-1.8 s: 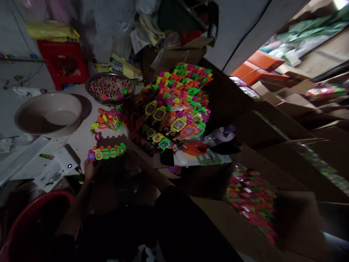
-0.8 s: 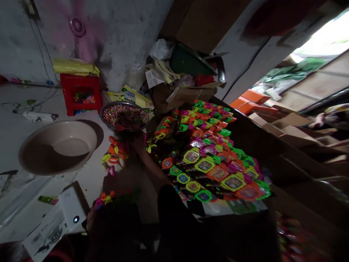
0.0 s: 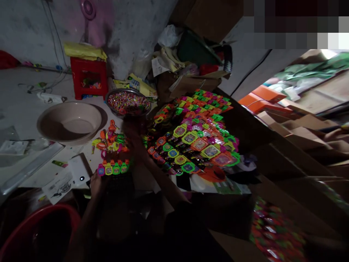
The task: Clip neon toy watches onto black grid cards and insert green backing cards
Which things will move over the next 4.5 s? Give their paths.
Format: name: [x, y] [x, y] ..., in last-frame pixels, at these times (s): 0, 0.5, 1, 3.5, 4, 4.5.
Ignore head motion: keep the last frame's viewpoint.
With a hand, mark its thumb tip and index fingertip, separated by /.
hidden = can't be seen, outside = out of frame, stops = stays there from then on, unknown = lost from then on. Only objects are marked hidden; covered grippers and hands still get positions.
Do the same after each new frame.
black grid card with neon watches: [115, 175] [121, 174] [128, 178] [123, 171] [125, 173] [126, 174]
left hand: [107, 175]/[104, 170] [114, 175]/[104, 167] [115, 198]/[115, 196] [112, 183]/[108, 180] [110, 186]/[108, 183] [110, 186]/[108, 185]
right hand: [125, 148]/[124, 146] [140, 160]/[134, 156] [118, 203]/[116, 201] unknown

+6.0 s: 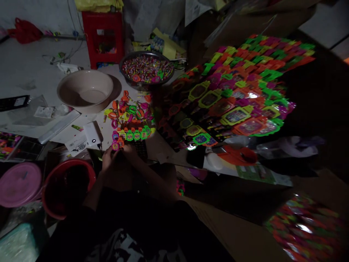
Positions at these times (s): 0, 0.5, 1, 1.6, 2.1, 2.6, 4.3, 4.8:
black grid card with neon watches: [133, 144] [131, 143] [131, 142] [131, 141] [132, 143] [130, 141] [126, 138] [126, 139]
yellow toy watch: hidden hidden hidden [139, 142] [129, 146] [121, 143] stops
orange toy watch: hidden hidden hidden hidden hidden hidden [155, 138] [146, 158]
left hand: [118, 150]/[116, 147] [103, 122]/[101, 120] [102, 117]/[101, 121] [121, 160]/[122, 153] [119, 164]/[122, 154] [115, 161]/[121, 153] [122, 163]/[121, 155] unknown

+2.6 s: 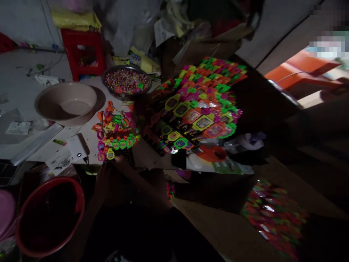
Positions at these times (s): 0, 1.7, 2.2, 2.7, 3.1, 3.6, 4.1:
orange toy watch: hidden [142, 147] [135, 168] [131, 155] [121, 153] [118, 153] [115, 156]
left hand: [105, 174]/[111, 164] [113, 175]/[111, 166] unknown
right hand: [108, 159]/[110, 161] [141, 150]/[140, 143] [130, 171]/[132, 173] [124, 164]/[124, 162] [117, 158]/[116, 157] [115, 156]/[112, 154] [114, 159]/[110, 156]

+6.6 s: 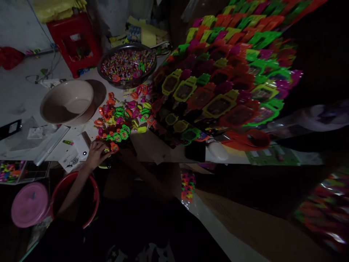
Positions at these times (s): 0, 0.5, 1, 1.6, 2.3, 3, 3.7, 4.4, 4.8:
yellow toy watch: [142, 130] [142, 130] [142, 130] [134, 140] [123, 157] [120, 148] [113, 149] stops
green toy watch: hidden hidden hidden hidden hidden hidden hidden [139, 119] [138, 128]
left hand: [110, 151]/[108, 149] [108, 150]/[104, 145] [112, 149]/[110, 141] [113, 149]/[110, 143] unknown

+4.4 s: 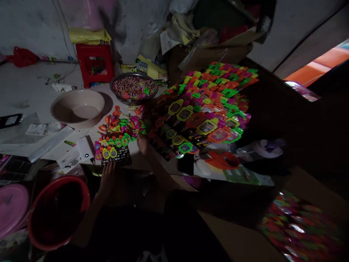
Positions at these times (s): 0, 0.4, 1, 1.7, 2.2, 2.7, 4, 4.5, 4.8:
green toy watch: [142, 131] [141, 137] [124, 149] [118, 147] [118, 148] hidden hidden hidden hidden
purple toy watch: hidden hidden hidden hidden [132, 143] [136, 143] [121, 151] stops
right hand: [138, 138]/[136, 137] [139, 144]/[137, 145] [116, 153]/[117, 153] [117, 154]/[116, 150] [122, 153]/[119, 152] [136, 143]/[134, 143] [118, 157]/[116, 154] [139, 141]/[138, 135] unknown

